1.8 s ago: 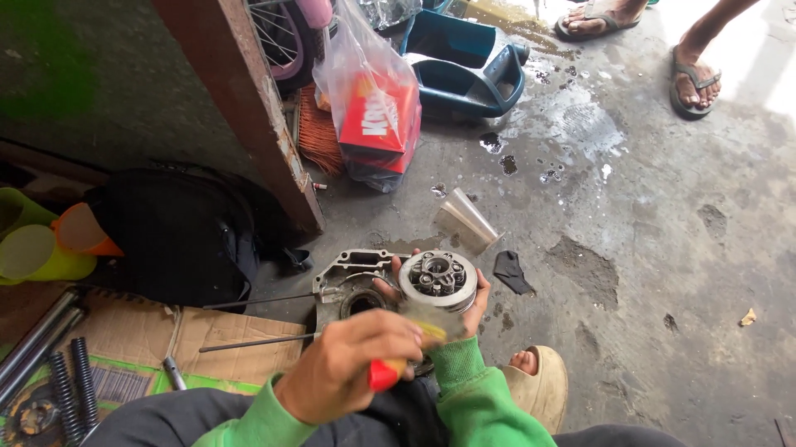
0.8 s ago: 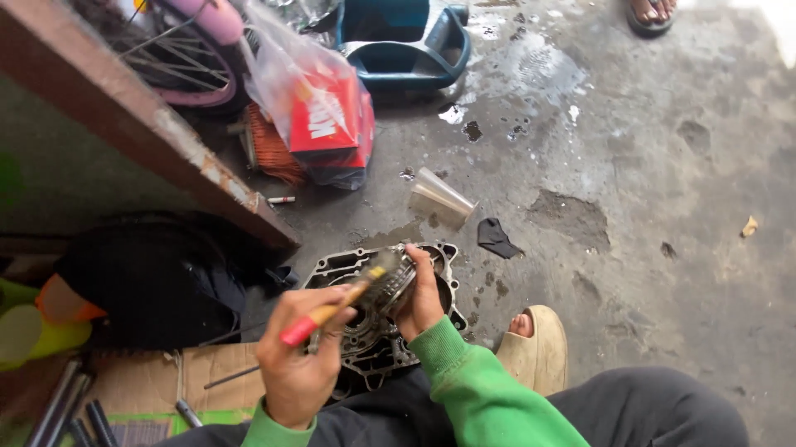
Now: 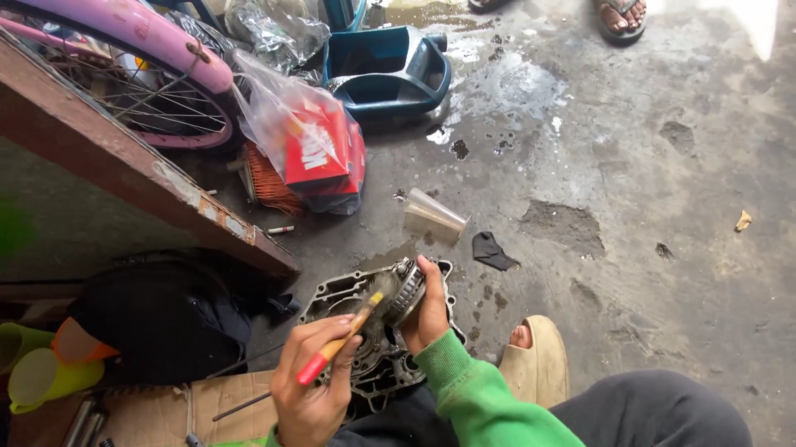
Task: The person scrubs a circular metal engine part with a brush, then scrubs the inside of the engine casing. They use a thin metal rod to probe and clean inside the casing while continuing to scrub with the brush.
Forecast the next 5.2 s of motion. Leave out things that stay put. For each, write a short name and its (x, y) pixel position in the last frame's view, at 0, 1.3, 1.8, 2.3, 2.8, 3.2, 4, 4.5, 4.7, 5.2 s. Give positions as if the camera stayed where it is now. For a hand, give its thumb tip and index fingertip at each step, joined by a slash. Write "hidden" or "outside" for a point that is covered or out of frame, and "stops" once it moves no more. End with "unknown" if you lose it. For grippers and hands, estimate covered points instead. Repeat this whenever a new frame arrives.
round metal clutch hub: (402, 292) (394, 295) (384, 299) (416, 281) (396, 294) (402, 284) (394, 294) (405, 288) (398, 286) (406, 283)
wooden paintbrush with red tip: (350, 328) (348, 333) (353, 330) (342, 326) (297, 320) (297, 324) (340, 325) (351, 338) (361, 332) (342, 339)
left hand: (356, 340)/(349, 328) (350, 355)/(340, 344) (354, 353)/(349, 342) (340, 341)/(334, 334) (295, 325)/(291, 322) (288, 321)/(289, 319) (336, 332)/(338, 328) (344, 346)/(354, 341) (360, 357)/(356, 346) (340, 352)/(338, 347)
right hand: (421, 256)/(405, 266) (415, 261)/(381, 268) (404, 269)/(371, 269) (445, 256)/(406, 249) (427, 268)/(375, 242) (437, 262)/(387, 239) (419, 256)/(384, 273) (429, 254)/(405, 267) (420, 252)/(399, 260) (432, 249)/(401, 266)

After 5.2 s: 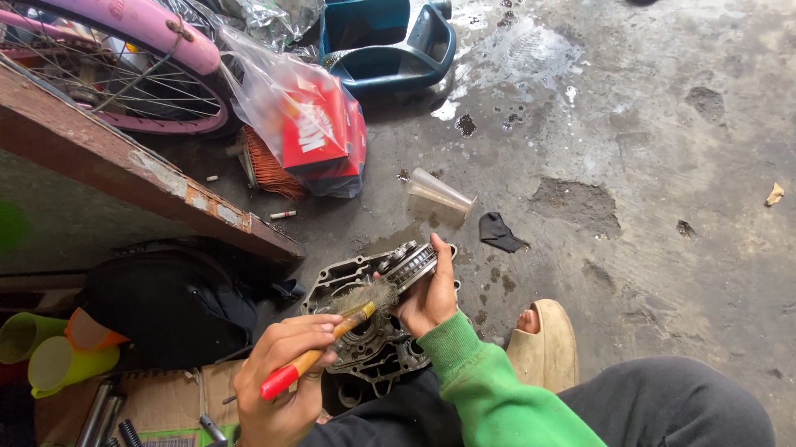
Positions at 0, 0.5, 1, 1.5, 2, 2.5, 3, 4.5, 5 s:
round metal clutch hub: (408, 268) (394, 273) (397, 272) (405, 262) (407, 261) (382, 275) (382, 283) (381, 307) (388, 320)
wooden paintbrush with red tip: (336, 332) (362, 337) (363, 351) (319, 369) (302, 388) (311, 399) (316, 390) (269, 331) (305, 322)
left hand: (334, 345)/(332, 340) (376, 353)/(368, 343) (379, 380)/(377, 363) (326, 417)/(343, 395) (311, 428)/(327, 413) (325, 428)/(338, 424) (310, 413)/(338, 410) (264, 346)/(268, 337) (288, 333)/(301, 322)
right hand: (434, 233)/(402, 251) (411, 241)/(394, 258) (427, 242)/(370, 273) (442, 237)/(365, 263) (440, 237)/(376, 234) (433, 236)/(351, 236) (418, 250)/(353, 232) (406, 267)/(345, 246) (421, 279)/(343, 246)

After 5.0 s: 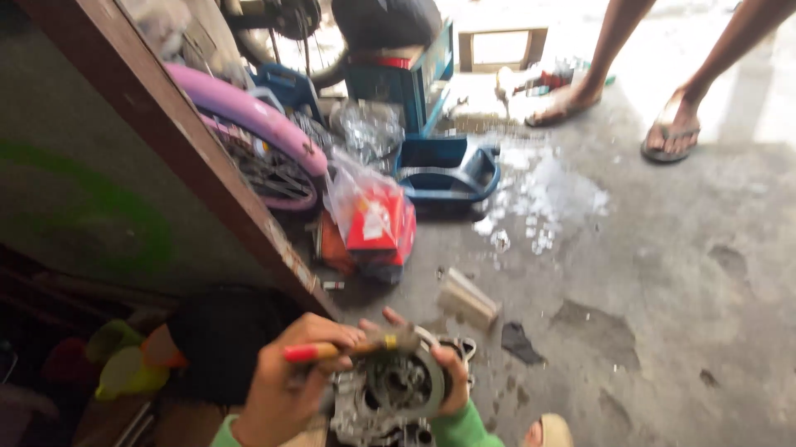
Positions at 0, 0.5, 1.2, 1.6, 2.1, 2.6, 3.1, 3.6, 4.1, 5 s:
round metal clutch hub: (407, 377) (418, 372) (424, 349) (416, 354) (415, 344) (412, 354) (409, 358) (380, 378) (385, 368) (376, 384)
wooden paintbrush with red tip: (354, 348) (365, 343) (377, 421) (397, 396) (398, 379) (352, 358) (270, 329) (264, 342) (296, 342) (423, 344)
left hand: (343, 352)/(352, 348) (357, 345)/(364, 341) (369, 426)/(371, 419) (391, 403)/(396, 396) (411, 369)/(399, 372) (362, 351)/(354, 346) (268, 324)/(266, 321) (265, 332)/(266, 329) (294, 331)/(296, 327) (377, 403)/(355, 361)
right hand: (438, 348)/(384, 311) (454, 344)/(400, 306) (463, 331)/(422, 303) (449, 332)/(413, 309) (443, 329)/(418, 312) (444, 329)/(414, 317) (409, 352)/(410, 338) (373, 383)/(384, 341) (388, 357)/(402, 346) (424, 340)/(419, 325)

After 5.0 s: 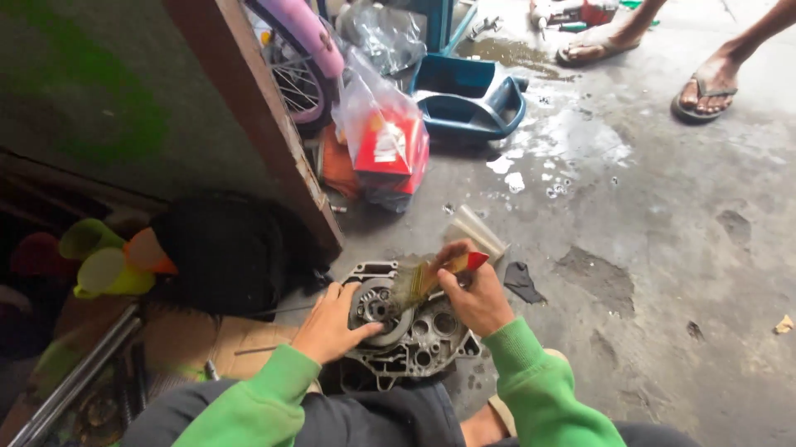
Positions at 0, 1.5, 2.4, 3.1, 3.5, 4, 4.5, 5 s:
round metal clutch hub: (379, 310) (379, 310) (356, 274) (341, 263) stops
wooden paintbrush with red tip: (435, 276) (461, 279) (433, 288) (408, 287) (420, 297) (432, 291) (418, 309) (425, 310)
left hand: (380, 328)/(358, 287) (392, 322)/(373, 293) (360, 288)/(338, 265) (352, 273)/(329, 262) (350, 272)/(331, 264) (343, 268)/(334, 262) (342, 269)/(332, 265) (335, 266)/(331, 267)
right hand: (438, 272)/(434, 256) (458, 270)/(460, 269) (438, 290)/(430, 288) (418, 289)/(408, 290) (427, 298)/(417, 299) (446, 300)/(436, 292) (426, 319)/(416, 314) (433, 317)/(425, 314)

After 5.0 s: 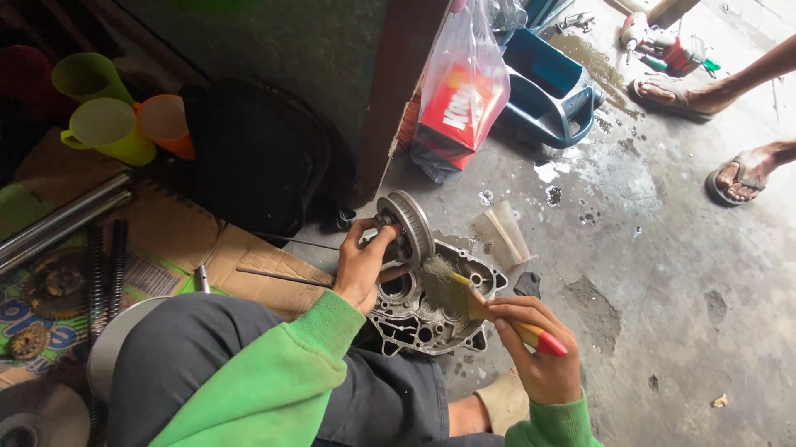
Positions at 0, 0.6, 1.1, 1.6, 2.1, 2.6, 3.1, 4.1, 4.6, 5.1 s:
round metal clutch hub: (403, 228) (421, 235) (424, 229) (429, 235) (427, 258) (432, 259) (435, 256) (419, 253) (415, 245) (415, 245)
wooden paintbrush with red tip: (491, 310) (531, 317) (525, 325) (556, 298) (567, 291) (540, 252) (509, 279) (494, 278) (535, 268) (495, 284)
left hand: (397, 228)/(387, 226) (407, 233)/(401, 232) (414, 235)/(411, 227) (409, 237)/(420, 214) (387, 224)/(428, 218) (393, 222)/(443, 227) (403, 219)/(430, 227) (383, 221)/(421, 224) (376, 210)/(410, 212) (376, 212)/(410, 214)
right hand: (498, 320)/(491, 315) (553, 328)/(546, 324) (549, 334)/(541, 334) (582, 312)/(607, 306) (600, 288)/(597, 287) (556, 240)/(574, 245) (530, 276)/(544, 269) (512, 278)/(525, 268) (542, 266)/(558, 268) (501, 276)/(518, 276)

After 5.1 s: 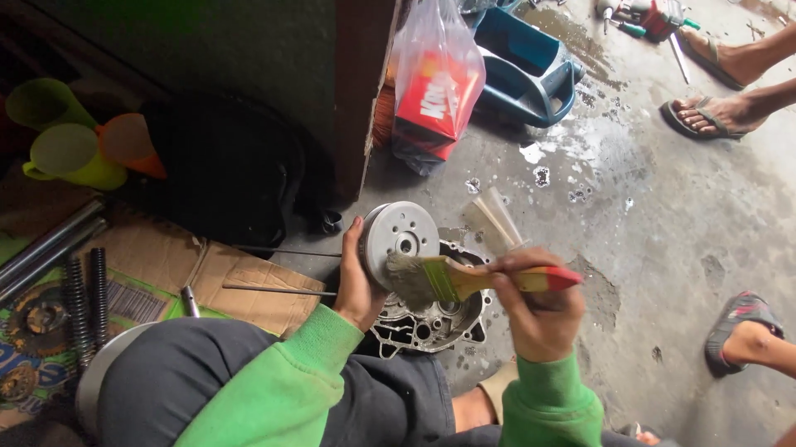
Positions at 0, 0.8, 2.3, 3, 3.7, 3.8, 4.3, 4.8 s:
round metal clutch hub: (400, 245) (405, 255) (410, 255) (377, 228) (380, 229) (378, 226) (395, 239) (401, 247)
wooden paintbrush with red tip: (483, 279) (496, 262) (489, 254) (440, 309) (462, 278) (471, 274) (497, 287) (500, 276)
left hand: (355, 215)/(393, 213) (367, 226)/(400, 221) (365, 235)/(382, 226) (335, 217)/(361, 203) (339, 219)/(363, 210) (336, 218)/(353, 207) (349, 223)/(372, 214) (366, 218)/(401, 220)
right hand: (488, 270)/(505, 268) (509, 256)/(524, 262) (494, 272)/(505, 275) (458, 337)/(448, 337) (489, 278)/(488, 271) (491, 276)/(492, 266) (515, 286)/(517, 280) (514, 273)/(519, 277)

